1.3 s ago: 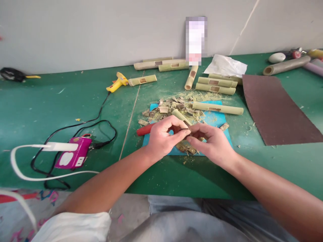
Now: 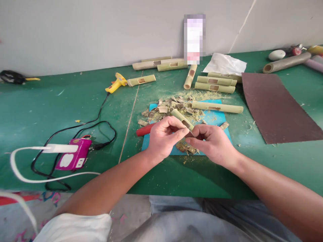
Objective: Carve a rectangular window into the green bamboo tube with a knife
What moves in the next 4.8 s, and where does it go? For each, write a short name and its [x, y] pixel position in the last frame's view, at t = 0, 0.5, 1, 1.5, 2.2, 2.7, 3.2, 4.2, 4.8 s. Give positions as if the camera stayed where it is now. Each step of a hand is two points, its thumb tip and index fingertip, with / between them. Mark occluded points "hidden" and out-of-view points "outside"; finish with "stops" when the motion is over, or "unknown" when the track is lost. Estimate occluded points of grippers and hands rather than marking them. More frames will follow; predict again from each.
small brown sandpaper piece: [189, 133] [187, 126] [189, 126] [187, 128] [191, 134] [190, 130] [189, 136] [187, 128] [186, 128]
left hand: [189, 129]/[183, 132] [185, 129]/[185, 119] [186, 130]/[183, 127] [183, 125]/[181, 124] [191, 136]/[195, 124] [189, 131]/[188, 126] [193, 142]/[195, 125] [191, 131]/[188, 126] [192, 132]/[188, 126]
right hand: [187, 140]/[199, 144] [188, 136]/[196, 140] [189, 134]/[191, 129] [188, 137]/[189, 129] [193, 131]/[194, 136] [193, 134]/[187, 132] [195, 131]/[190, 137] [189, 135]/[192, 142] [189, 136]/[191, 142]

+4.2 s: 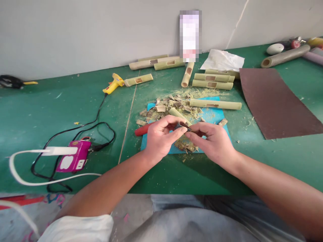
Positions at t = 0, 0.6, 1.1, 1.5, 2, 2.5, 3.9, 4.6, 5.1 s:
small brown sandpaper piece: [185, 126] [184, 126] [186, 127] [186, 129] [186, 129] [185, 129] [187, 125] [180, 120] [183, 123]
left hand: [188, 128]/[186, 124] [189, 129]/[186, 124] [187, 128]/[186, 123] [185, 125]/[182, 126] [183, 124]/[180, 130] [181, 123]/[179, 129] [189, 131]/[188, 120] [173, 119]/[176, 112] [181, 124]/[181, 117]
right hand: [187, 134]/[190, 140] [187, 134]/[189, 140] [189, 134]/[194, 141] [190, 134]/[197, 141] [190, 134]/[197, 140] [190, 135]/[197, 141] [191, 128]/[188, 121] [195, 132]/[189, 122] [194, 130]/[189, 123]

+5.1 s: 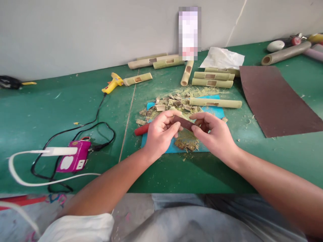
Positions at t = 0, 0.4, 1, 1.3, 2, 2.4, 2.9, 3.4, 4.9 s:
small brown sandpaper piece: [183, 122] [185, 127] [174, 115] [171, 112] [173, 115] [176, 113] [179, 116] [181, 118] [182, 119]
small brown sandpaper offcut: hidden hidden [202, 113] [240, 95] [253, 101] stops
left hand: [181, 123]/[181, 116] [184, 124]/[180, 125] [172, 113]/[173, 114] [170, 114]/[174, 110] [174, 117]/[176, 112] [175, 117]/[177, 109] [176, 116]/[179, 113] stops
right hand: [194, 129]/[189, 122] [190, 128]/[190, 132] [204, 112]/[203, 115] [243, 95]/[242, 96] [193, 134]/[199, 129] [195, 133]/[198, 131] stops

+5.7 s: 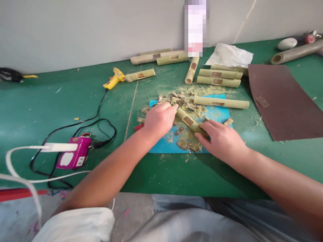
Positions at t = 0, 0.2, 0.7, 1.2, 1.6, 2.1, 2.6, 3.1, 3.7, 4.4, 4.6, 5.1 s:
small brown sandpaper piece: [177, 108] [176, 107] hidden hidden hidden hidden hidden hidden hidden hidden hidden [188, 124]
left hand: [178, 114]/[180, 111] [179, 114]/[180, 112] [179, 115]/[181, 113] [181, 116]/[182, 114] [179, 115]/[180, 112] [178, 116]/[181, 111] [181, 119]/[184, 113] [181, 120]/[185, 115] [182, 121]/[185, 115] [182, 123]/[186, 117] [181, 121]/[184, 115] [183, 125]/[189, 121]

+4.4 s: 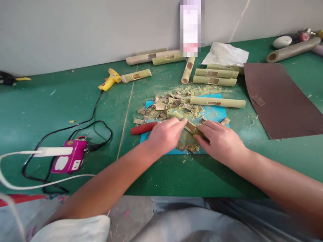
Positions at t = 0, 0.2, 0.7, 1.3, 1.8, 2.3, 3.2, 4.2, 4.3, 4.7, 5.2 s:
small brown sandpaper piece: hidden hidden [186, 123] [174, 111] [178, 114] [178, 114] [179, 114] hidden hidden hidden hidden
left hand: [179, 122]/[183, 116] [178, 120]/[181, 115] [180, 125]/[186, 120] [169, 112]/[174, 108] [176, 117]/[178, 111] [178, 118]/[181, 115] [177, 116]/[179, 112] [181, 118]/[183, 117] [180, 118]/[182, 116] [178, 116]/[180, 116] [181, 122]/[183, 119]
right hand: [198, 134]/[199, 134] [198, 134]/[199, 133] [197, 133]/[199, 133] [197, 133]/[195, 127] [200, 135]/[194, 126] [197, 135]/[195, 128] stops

